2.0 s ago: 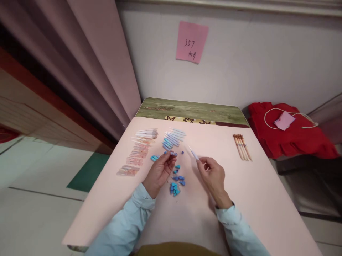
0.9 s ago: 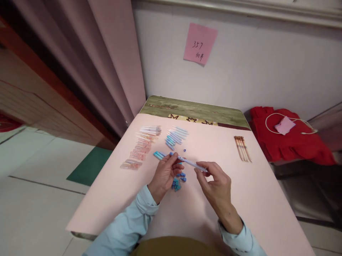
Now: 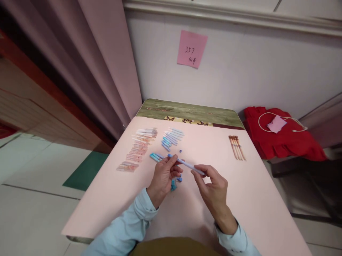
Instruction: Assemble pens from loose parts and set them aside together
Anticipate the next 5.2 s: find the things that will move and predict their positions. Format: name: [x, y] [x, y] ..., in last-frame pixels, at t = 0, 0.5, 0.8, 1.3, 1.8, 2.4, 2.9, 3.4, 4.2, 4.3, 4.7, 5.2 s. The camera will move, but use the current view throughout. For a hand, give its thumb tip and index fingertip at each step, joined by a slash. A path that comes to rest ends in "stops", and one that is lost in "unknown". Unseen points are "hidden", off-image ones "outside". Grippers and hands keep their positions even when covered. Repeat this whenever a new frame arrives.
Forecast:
lavender pen barrel: [192, 168] [194, 169] [191, 168] [188, 167] [188, 168] [186, 167] [188, 168] [186, 171] [184, 173] [184, 174] [184, 175] [180, 184]
short blue pen upper section: [174, 158] [175, 158] [174, 156] [173, 155] [170, 153] [172, 154] [174, 155] [174, 156] [176, 158] [175, 159] [176, 161] [173, 171]
left hand: [178, 155]/[177, 160] [182, 158]/[181, 161] [183, 157]/[181, 160] [184, 160]/[182, 161] [180, 156]/[180, 159] [181, 158]/[182, 160] [183, 160]/[185, 160] [183, 162]/[185, 165] [184, 165]/[184, 169] [184, 166]/[185, 170] [184, 167]/[186, 171] [177, 164]/[177, 164]
right hand: [196, 171]/[196, 169] [197, 172]/[197, 170] [196, 170]/[194, 172] [194, 170]/[193, 176] [189, 172]/[192, 165] [192, 172]/[189, 175] [195, 173]/[192, 176] [187, 176]/[188, 176] [184, 178]/[184, 176] [185, 178]/[184, 176] [186, 177]/[183, 184] [182, 191]/[180, 192]

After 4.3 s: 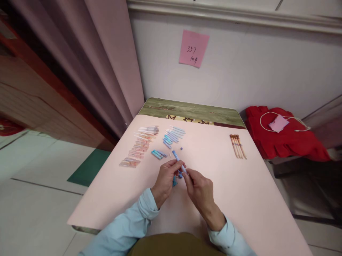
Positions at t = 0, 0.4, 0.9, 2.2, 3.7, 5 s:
lavender pen barrel: [184, 169] [184, 171] [180, 181] [144, 190] [160, 206] [183, 203]
short blue pen upper section: [176, 155] [177, 157] [173, 168] [139, 169] [167, 183] [192, 195]
small blue pen topper: hidden hidden hidden hidden [185, 177] [198, 185]
left hand: [184, 161]/[185, 165] [184, 162]/[186, 166] [177, 159]/[177, 159] [144, 170]/[148, 167] [167, 186]/[168, 183] [184, 196]/[185, 192]
right hand: [185, 174]/[184, 172] [186, 172]/[183, 179] [182, 185]/[180, 186] [188, 180]/[188, 182] [186, 174]/[186, 173] [196, 181]/[193, 175]

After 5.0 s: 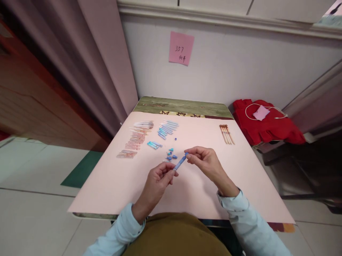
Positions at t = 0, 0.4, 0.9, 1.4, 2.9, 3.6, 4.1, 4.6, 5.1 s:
lavender pen barrel: [174, 170] [175, 171] [178, 173] [180, 160] [221, 134] [222, 138] stops
short blue pen upper section: [181, 161] [180, 161] [175, 152] [175, 147] [219, 129] stops
small blue pen topper: [186, 154] [184, 154] [174, 143] [172, 140] [218, 126] stops
left hand: [177, 171]/[178, 169] [178, 171]/[177, 170] [179, 161]/[178, 160] [180, 155]/[179, 154] [150, 155]/[149, 153] [158, 146]/[152, 139] [159, 146]/[156, 141] [161, 140]/[163, 139] [159, 134]/[163, 133]
right hand: [186, 156]/[184, 154] [184, 155]/[182, 153] [185, 161]/[187, 163] [181, 165]/[182, 165] [220, 136]/[223, 137] [188, 150]/[187, 153] stops

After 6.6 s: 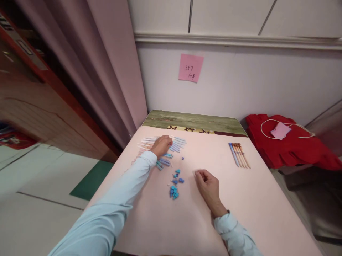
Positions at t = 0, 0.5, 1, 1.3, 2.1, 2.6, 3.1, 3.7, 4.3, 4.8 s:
lavender pen barrel: hidden hidden hidden hidden [191, 162] [193, 164] [194, 170] [183, 185] [205, 170] [204, 170]
thin white pen refill: hidden hidden hidden hidden [178, 152] [170, 158] [175, 165] [174, 182] hidden hidden
left hand: [169, 144]/[171, 146] [168, 143]/[169, 145] [167, 143]/[168, 145] [167, 142]/[168, 145] [172, 146]/[173, 148] [161, 157]/[163, 160] [165, 163]/[168, 164] [173, 183]/[176, 180] [162, 171]/[154, 157] [163, 169]/[155, 157]
right hand: [197, 172]/[195, 175] [197, 171]/[195, 175] [197, 172]/[195, 174] [197, 171]/[195, 175] [196, 166]/[198, 157] [197, 168]/[196, 166] [200, 173]/[197, 171] [190, 189]/[186, 185] [209, 174]/[208, 170] [209, 174]/[211, 169]

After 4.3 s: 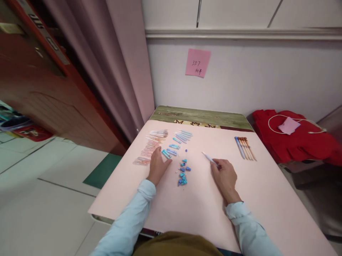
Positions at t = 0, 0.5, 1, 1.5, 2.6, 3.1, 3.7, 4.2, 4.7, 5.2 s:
left hand: [169, 160]/[162, 148] [170, 158]/[163, 147] [171, 157]/[164, 146] [175, 157]/[165, 145] [160, 140]/[164, 141] [163, 139]/[167, 141] [164, 140]/[168, 141] [161, 139]/[165, 140] stops
right hand: [215, 164]/[213, 161] [214, 163]/[216, 160] [215, 163]/[216, 160] [215, 163]/[216, 160] [218, 161]/[218, 158] [196, 156]/[194, 156] [179, 188]/[185, 167] [185, 167]/[188, 159] [185, 142]/[184, 143] [181, 142]/[180, 143]

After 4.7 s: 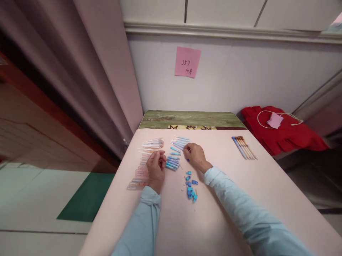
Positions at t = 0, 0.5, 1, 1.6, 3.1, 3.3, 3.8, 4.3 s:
right hand: [186, 150]/[184, 151] [181, 151]/[180, 152] [182, 154]/[180, 156] [201, 163]/[199, 164] [199, 177]/[200, 181] [215, 167]/[214, 166] [216, 169]/[217, 166] [218, 168]/[217, 166]

